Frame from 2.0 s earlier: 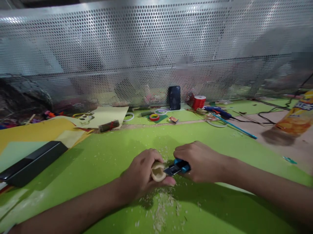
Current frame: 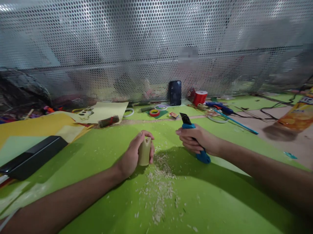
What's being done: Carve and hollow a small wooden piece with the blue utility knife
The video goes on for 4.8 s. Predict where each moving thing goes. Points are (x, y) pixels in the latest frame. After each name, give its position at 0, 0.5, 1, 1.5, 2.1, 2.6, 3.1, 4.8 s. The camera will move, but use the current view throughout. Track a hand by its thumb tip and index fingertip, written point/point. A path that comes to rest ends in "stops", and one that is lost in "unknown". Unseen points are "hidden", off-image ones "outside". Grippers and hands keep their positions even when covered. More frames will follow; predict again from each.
small hollow wooden piece: (145, 151) (145, 154) (145, 155) (145, 156) (145, 156) (148, 150) (151, 153) (151, 153)
blue utility knife: (196, 140) (195, 139) (194, 139) (194, 139) (175, 153) (176, 144) (173, 149) (188, 164)
left hand: (144, 132)/(152, 140) (146, 135)/(154, 144) (146, 134)/(154, 142) (154, 141)/(154, 143) (147, 137)/(152, 139) (147, 140)/(151, 135) (152, 144)/(156, 139) (162, 150)/(161, 150)
right hand: (175, 134)/(192, 140) (176, 134)/(191, 140) (175, 134)/(191, 140) (174, 134)/(190, 141) (165, 163)/(178, 161) (167, 149)/(176, 152) (166, 150)/(173, 155) unknown

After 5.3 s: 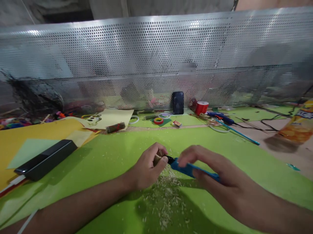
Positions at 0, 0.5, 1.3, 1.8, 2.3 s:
blue utility knife: (185, 167) (179, 164) (179, 164) (178, 162) (181, 161)
left hand: (167, 156)/(166, 157) (166, 160)/(166, 154) (163, 165)/(164, 151) (162, 161)/(162, 149) (163, 162)/(163, 148)

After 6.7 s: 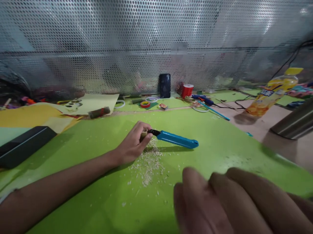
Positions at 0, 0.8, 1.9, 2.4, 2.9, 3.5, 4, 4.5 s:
small hollow wooden piece: (144, 136) (144, 139) (148, 139) (148, 140) (149, 144) (148, 148) (147, 153) (147, 153)
blue utility knife: (175, 139) (167, 139) (169, 139) (169, 142) (169, 145) (171, 150) (167, 155) (165, 154)
left hand: (152, 134)/(152, 132) (150, 140)/(153, 133) (156, 145)/(156, 131) (152, 146)/(155, 135) (150, 147)/(157, 136) (150, 151)/(156, 142) (162, 165)/(152, 151) (158, 158)/(151, 150)
right hand: (176, 205)/(170, 182) (160, 141)/(167, 143) (163, 141)/(167, 141) (163, 144)/(168, 144) (171, 148)/(173, 146) (178, 153)/(177, 152) (175, 157)/(173, 157) (172, 155)/(170, 156)

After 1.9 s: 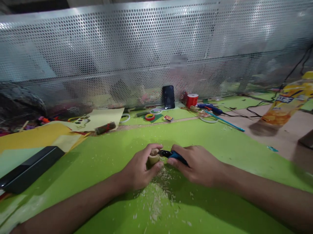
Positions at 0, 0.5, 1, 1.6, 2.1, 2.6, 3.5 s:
small hollow wooden piece: (154, 158) (154, 159) (155, 164) (154, 170) (154, 175) (153, 175) (153, 172)
blue utility knife: (177, 157) (177, 160) (178, 164) (180, 170) (176, 175) (173, 175) (173, 173)
left hand: (163, 164)/(162, 148) (158, 166)/(161, 152) (157, 167)/(163, 155) (157, 172)/(162, 163) (171, 191)/(159, 172) (166, 181)/(158, 171) (164, 177)/(158, 167)
right hand: (170, 160)/(175, 159) (170, 163)/(176, 163) (180, 167)/(181, 165) (188, 174)/(187, 173) (185, 178)/(183, 178) (182, 176)/(180, 176) (181, 174)/(179, 174)

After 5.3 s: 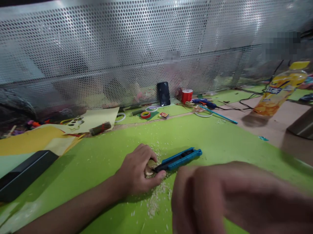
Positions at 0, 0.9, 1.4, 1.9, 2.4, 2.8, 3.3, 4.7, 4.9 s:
small hollow wooden piece: (151, 168) (151, 167) (152, 169) (151, 169) (152, 167) (153, 167) (154, 168) (159, 171) (158, 171)
blue utility knife: (178, 160) (171, 165) (172, 168) (173, 169) (175, 170) (176, 168) (175, 167) (179, 166) (179, 167)
left hand: (161, 170)/(154, 165) (163, 172)/(156, 162) (166, 179)/(155, 165) (166, 178)/(154, 165) (166, 179)/(156, 164) (168, 179)/(156, 164) (166, 176)/(156, 164) (170, 182)/(158, 166) (170, 181)/(158, 166)
right hand: (195, 232)/(186, 232) (175, 167)/(172, 164) (177, 171)/(175, 168) (179, 172)/(177, 170) (180, 172)/(177, 169) (182, 171)/(178, 168) (182, 171)/(177, 168) (186, 169)/(180, 167) (184, 169)/(179, 166)

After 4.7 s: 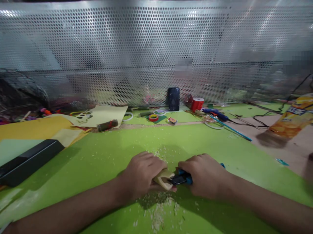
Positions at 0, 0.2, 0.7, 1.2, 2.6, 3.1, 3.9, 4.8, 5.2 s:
small hollow wooden piece: (164, 179) (164, 179) (163, 175) (163, 178) (164, 181) (162, 172) (161, 180) (159, 192) (159, 197)
blue utility knife: (185, 177) (185, 178) (186, 175) (186, 178) (185, 178) (188, 170) (185, 185) (186, 186) (185, 190)
left hand: (176, 194)/(164, 174) (177, 193)/(164, 173) (175, 186)/(162, 172) (176, 191)/(164, 173) (178, 194)/(165, 175) (170, 181)/(167, 166) (168, 183)/(169, 159) (169, 192)/(165, 185) (170, 196)/(163, 191)
right hand: (193, 182)/(186, 179) (190, 181)/(185, 177) (193, 178)/(187, 175) (195, 183)/(190, 181) (191, 182)/(184, 178) (190, 172)/(189, 170) (186, 187)/(180, 181) (192, 192)/(183, 184) (194, 195)/(187, 190)

